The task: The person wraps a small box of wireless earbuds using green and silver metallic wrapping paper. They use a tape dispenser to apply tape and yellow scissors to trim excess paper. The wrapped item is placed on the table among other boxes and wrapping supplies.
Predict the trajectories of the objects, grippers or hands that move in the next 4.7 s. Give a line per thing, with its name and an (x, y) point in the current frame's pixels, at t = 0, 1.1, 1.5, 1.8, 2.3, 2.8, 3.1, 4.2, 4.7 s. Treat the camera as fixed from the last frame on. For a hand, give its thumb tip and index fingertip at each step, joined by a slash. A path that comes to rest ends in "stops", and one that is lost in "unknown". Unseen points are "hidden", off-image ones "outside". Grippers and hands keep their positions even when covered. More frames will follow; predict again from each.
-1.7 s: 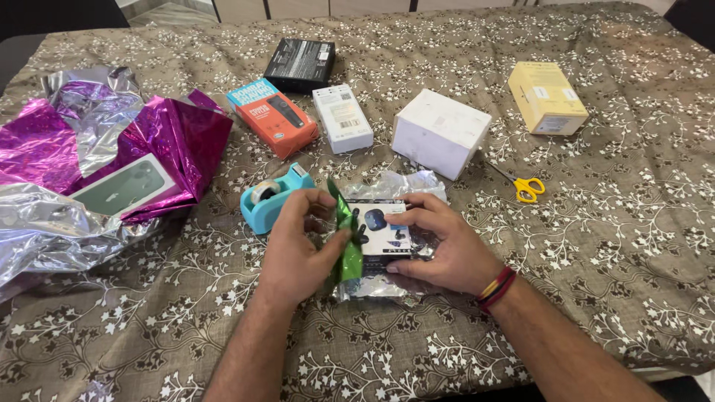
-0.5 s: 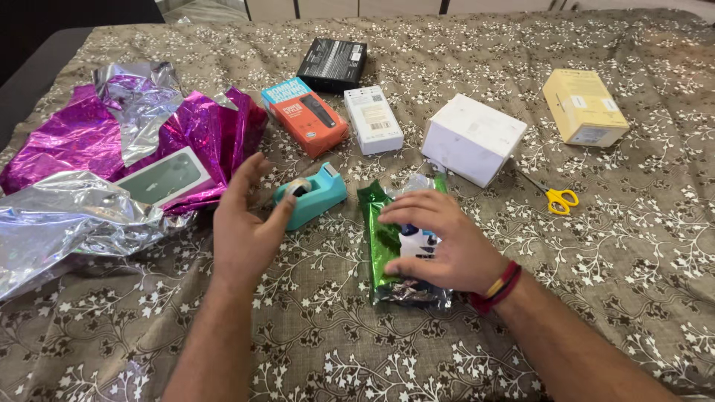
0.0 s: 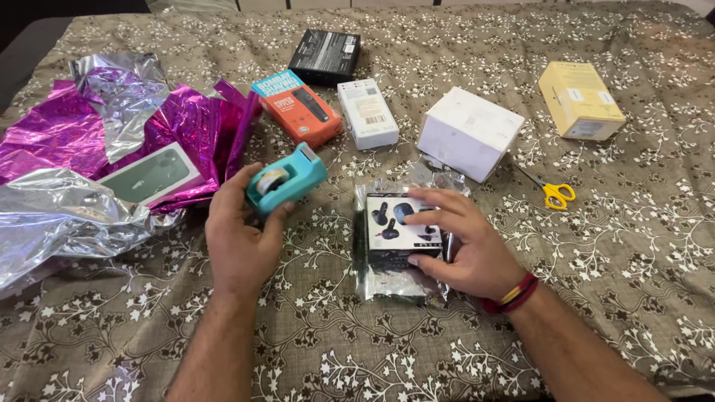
turquoise tape dispenser: (287, 182) (277, 201) stops
small roll of clear tape: (271, 181) (397, 227) (409, 253) (411, 252) (404, 260) (408, 266) (404, 271) (401, 256) (403, 262)
left hand: (286, 205)/(256, 168) (406, 235)/(400, 217) (415, 269)/(400, 243) (406, 266)/(404, 249) (410, 265)/(412, 248) (416, 276)/(415, 255) (411, 275)/(412, 257) (404, 270)/(392, 240) (411, 277)/(409, 246)
right hand: (417, 261)/(408, 221) (433, 248)/(443, 202) (429, 265)/(421, 246) (431, 265)/(419, 242) (424, 260)/(418, 250) (423, 267)/(418, 259) (422, 272)/(422, 263) (432, 254)/(416, 248) (431, 258)/(417, 252)

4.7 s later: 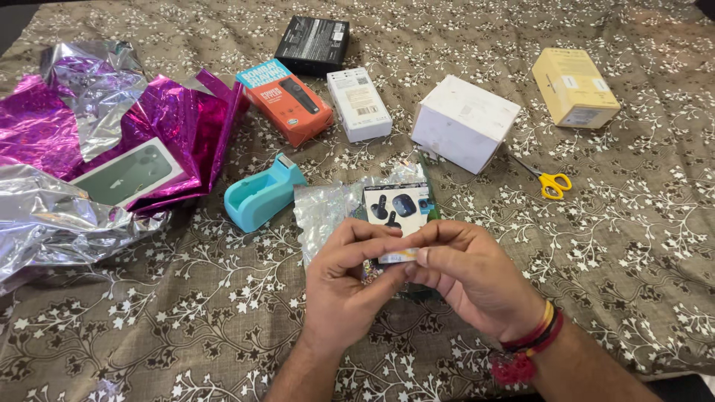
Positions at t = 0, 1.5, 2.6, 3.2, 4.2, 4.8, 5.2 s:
small roll of clear tape: (399, 256) (400, 250) (399, 273) (402, 260) (401, 269) (399, 250) (402, 251)
left hand: (407, 272)/(404, 240) (398, 262)/(391, 224) (407, 291)/(407, 224) (399, 266)/(410, 243) (394, 255)/(404, 249) (383, 251)/(394, 236) (383, 246)/(393, 234)
right hand: (428, 251)/(412, 245) (428, 257)/(421, 247) (431, 276)/(414, 269) (428, 267)/(420, 246) (431, 267)/(417, 249) (427, 264)/(438, 196) (429, 263)/(434, 196)

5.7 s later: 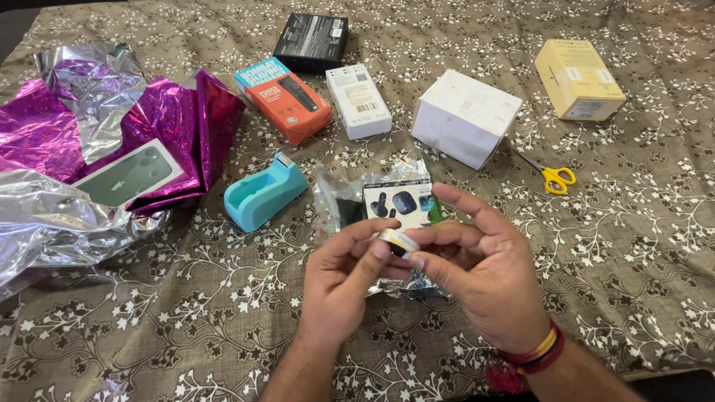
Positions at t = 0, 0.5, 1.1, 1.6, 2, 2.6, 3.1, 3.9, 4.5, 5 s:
small roll of clear tape: (399, 243) (401, 248) (408, 264) (407, 265) (404, 266) (402, 254) (398, 260) (392, 266) (396, 271) (398, 288)
left hand: (382, 251)/(391, 226) (389, 254)/(394, 236) (392, 263)/(402, 243) (391, 263)/(399, 241) (392, 263)/(399, 244) (388, 257)/(392, 242) (386, 265)/(384, 244) (397, 261)/(401, 249) (407, 273)/(408, 261) (402, 267)/(412, 263)
right hand: (422, 260)/(435, 190) (424, 259)/(425, 213) (427, 259)/(424, 252) (424, 259)/(420, 258) (420, 262)/(417, 260) (422, 271)/(415, 243) (409, 279)/(400, 250) (417, 281)/(407, 264) (418, 284)/(417, 276) (420, 284)/(403, 267)

